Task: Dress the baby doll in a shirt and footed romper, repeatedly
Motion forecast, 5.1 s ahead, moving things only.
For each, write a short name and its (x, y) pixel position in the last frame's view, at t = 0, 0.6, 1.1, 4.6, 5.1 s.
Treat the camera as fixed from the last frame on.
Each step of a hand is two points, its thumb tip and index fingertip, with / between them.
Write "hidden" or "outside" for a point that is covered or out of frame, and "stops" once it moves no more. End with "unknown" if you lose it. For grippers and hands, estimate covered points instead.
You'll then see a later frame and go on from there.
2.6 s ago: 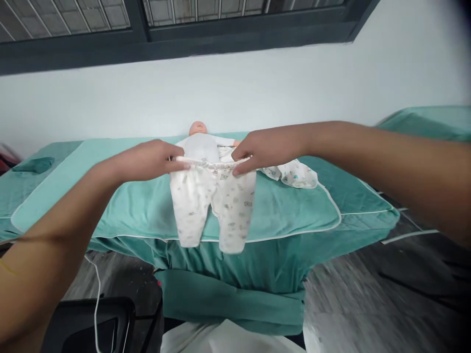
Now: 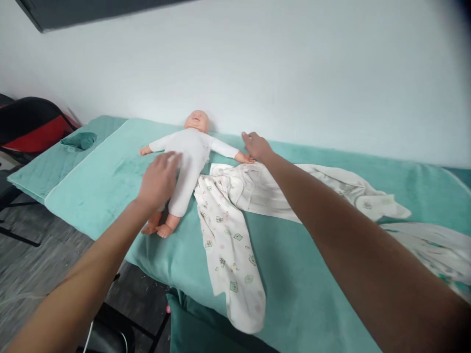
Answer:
white leaf-print footed pants: (228, 245) (248, 251) outside hidden hidden
white leaf-print baby shirt: (271, 191) (344, 205) (380, 230) hidden hidden
white teal-print baby shirt: (423, 247) (423, 247) (423, 247) (423, 247) (436, 247)
left hand: (180, 175)/(186, 161) (266, 200)/(278, 188) (423, 230)/(446, 215) unknown
right hand: (242, 134)/(244, 140) (285, 219)/(274, 211) unknown

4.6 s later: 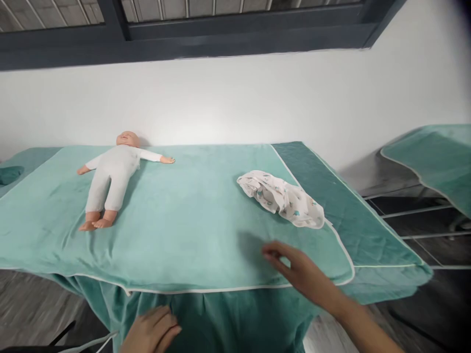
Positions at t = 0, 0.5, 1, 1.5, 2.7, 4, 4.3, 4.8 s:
white teal-print baby shirt: (272, 191) (270, 186) (261, 150) (233, 165) (205, 177) (202, 184) (200, 163) (200, 170)
white teal-print footed pants: (303, 210) (303, 210) (303, 210) hidden (252, 193) (280, 210) stops
right hand: (267, 254)/(264, 255) (280, 173)/(278, 173) (267, 116)/(263, 116) (223, 178)/(218, 165) (254, 196)/(248, 187) (214, 155)/(209, 151) (225, 144)/(221, 141) (222, 142)/(222, 143)

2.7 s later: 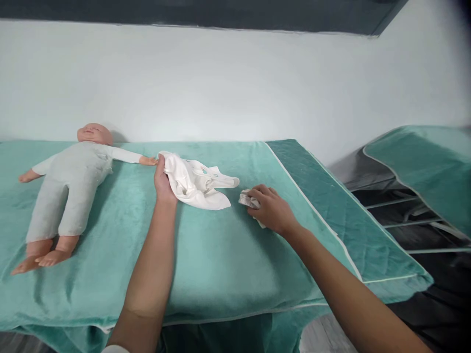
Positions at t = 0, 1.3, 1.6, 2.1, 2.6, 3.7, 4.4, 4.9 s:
white teal-print baby shirt: (195, 182) (188, 186) (184, 163) (186, 171) (206, 170) (189, 190) stops
left hand: (161, 152)/(172, 156) (174, 182)/(175, 175) (139, 169)/(132, 161) (148, 175)/(143, 168) (120, 155)/(110, 133) (175, 174)/(169, 165) (182, 176)/(176, 167) (184, 174)/(177, 161)
right hand: (253, 206)/(246, 195) (206, 157)/(201, 152) (223, 145)/(217, 141) (219, 142)/(218, 143) (277, 126)/(272, 122) (196, 176)/(196, 164) (200, 174)/(194, 166) (199, 172)/(201, 153)

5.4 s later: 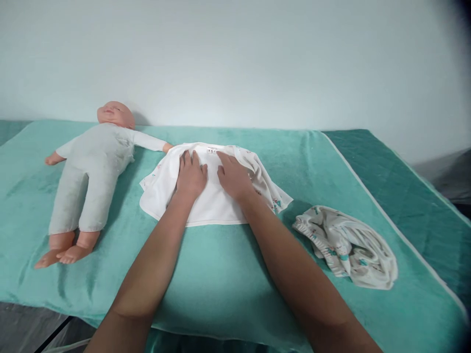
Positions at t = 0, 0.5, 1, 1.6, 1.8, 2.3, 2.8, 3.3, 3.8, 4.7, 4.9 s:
left hand: (204, 165)/(194, 152) (212, 170)/(208, 159) (208, 170)/(204, 160) (241, 172)/(244, 170) (242, 179)/(242, 178) (238, 173)/(233, 179) stops
right hand: (222, 167)/(217, 153) (218, 170)/(218, 159) (260, 184)/(255, 173) (263, 170)/(265, 165) (265, 180)/(270, 180) (280, 163)/(284, 151) (285, 157)/(290, 155) (305, 149)/(307, 149) (254, 158)/(252, 149) (303, 160)/(300, 149) (289, 158)/(286, 146)

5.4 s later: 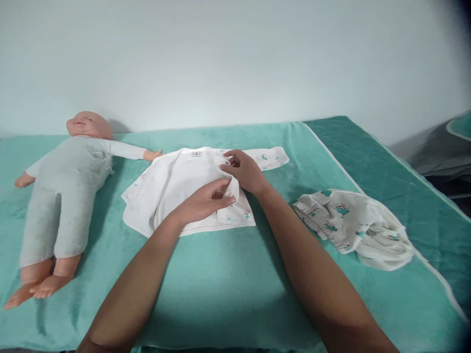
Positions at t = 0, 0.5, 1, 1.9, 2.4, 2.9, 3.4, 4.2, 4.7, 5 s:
left hand: (242, 198)/(233, 199) (240, 208)/(246, 208) (238, 227)/(236, 226) (258, 244)/(264, 231) (254, 228)/(258, 225) (154, 205)/(153, 189) (152, 205)/(154, 194) (120, 201)/(120, 193) (162, 226)/(160, 235) (155, 225)/(155, 236)
right hand: (223, 165)/(226, 157) (240, 157)/(242, 151) (239, 161)/(238, 156) (249, 156)/(246, 149) (216, 174)/(217, 158) (209, 182)/(212, 164) (166, 184)/(171, 168) (157, 185)/(160, 167) (158, 181)/(164, 166) (156, 180)/(166, 163)

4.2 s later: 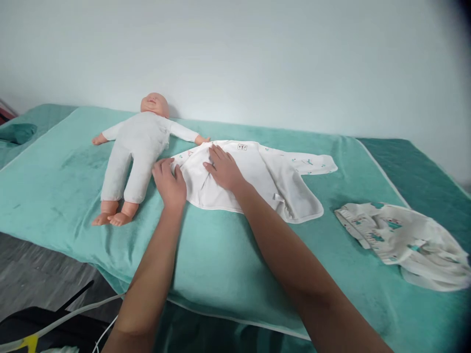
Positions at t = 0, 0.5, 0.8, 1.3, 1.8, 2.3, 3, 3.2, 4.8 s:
left hand: (177, 168)/(177, 162) (209, 197)/(203, 205) (205, 193)/(200, 204) (210, 201)/(204, 210) (218, 209)/(211, 214) (201, 195)/(194, 211) (198, 192)/(189, 210) (198, 193)/(195, 206) (123, 146)/(133, 142)
right hand: (206, 163)/(208, 149) (206, 160)/(211, 150) (204, 159)/(212, 147) (231, 164)/(238, 152) (240, 171)/(248, 158) (209, 227)/(202, 200) (228, 197)/(233, 179) (246, 193)/(255, 177) (143, 108)/(147, 111)

